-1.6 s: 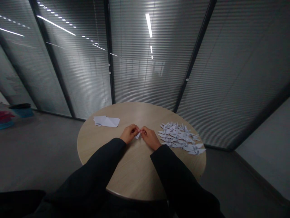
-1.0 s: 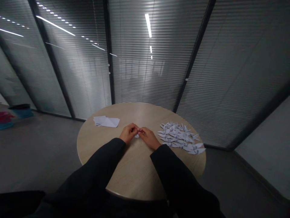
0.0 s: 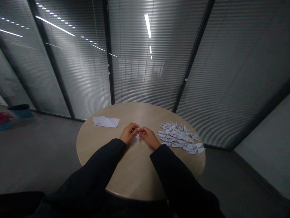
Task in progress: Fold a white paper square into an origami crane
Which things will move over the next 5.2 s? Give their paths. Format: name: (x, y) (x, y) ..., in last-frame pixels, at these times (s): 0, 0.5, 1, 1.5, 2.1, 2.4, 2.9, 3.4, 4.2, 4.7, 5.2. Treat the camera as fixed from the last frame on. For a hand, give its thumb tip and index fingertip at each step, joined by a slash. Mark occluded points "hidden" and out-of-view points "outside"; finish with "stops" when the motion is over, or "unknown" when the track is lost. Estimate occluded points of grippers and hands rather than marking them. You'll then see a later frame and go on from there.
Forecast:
white folded paper crane: (138, 136) (140, 131) (140, 131) (140, 132) (140, 137) (140, 134) (140, 133) (140, 131) (140, 128) (140, 130) (141, 131)
left hand: (140, 129)/(139, 129) (138, 128)/(139, 127) (138, 131)/(139, 128) (138, 132)/(140, 130) (138, 134)/(141, 133) (138, 132)/(140, 129) (137, 130)/(140, 128) (141, 135)/(141, 130) (140, 131)/(139, 134) (137, 131)/(139, 133) (138, 132)/(140, 134)
right hand: (139, 133)/(139, 133) (142, 129)/(142, 129) (142, 129)/(142, 129) (141, 130)/(141, 130) (141, 133)/(140, 134) (141, 131)/(139, 131) (141, 130)/(140, 130) (142, 128)/(142, 129) (143, 128)/(141, 124) (140, 131)/(140, 128) (141, 131)/(141, 130)

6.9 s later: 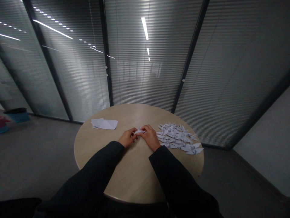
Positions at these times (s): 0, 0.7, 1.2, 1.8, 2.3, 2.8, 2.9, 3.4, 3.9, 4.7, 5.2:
white folded paper crane: (139, 132) (136, 133) (136, 133) (138, 134) (138, 131) (138, 130) (138, 130) (139, 130) (138, 136) (139, 136) (167, 131)
left hand: (139, 135)/(139, 134) (139, 134)/(137, 135) (138, 135)/(137, 136) (138, 135)/(137, 137) (136, 131)/(134, 135) (134, 129)/(134, 129) (134, 129)/(134, 128) (133, 128)/(134, 126) (135, 129)/(134, 129) (139, 133)/(138, 131) (136, 128)/(137, 129)
right hand: (139, 132)/(140, 131) (139, 131)/(138, 132) (138, 133)/(137, 134) (140, 132)/(140, 134) (142, 130)/(141, 131) (141, 131)/(139, 128) (141, 130)/(139, 128) (145, 128)/(143, 123) (140, 133)/(137, 131) (141, 131)/(140, 133) (172, 128)/(171, 130)

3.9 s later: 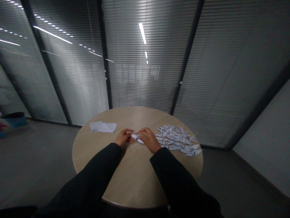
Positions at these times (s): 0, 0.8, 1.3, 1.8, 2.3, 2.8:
white folded paper crane: (137, 138) (138, 139) (166, 133) (174, 149) (168, 150) (172, 151)
right hand: (139, 136)/(136, 134) (140, 134)/(139, 136) (170, 130)/(169, 132) (179, 148)/(180, 152) (173, 147)/(179, 152) (134, 136)/(135, 128)

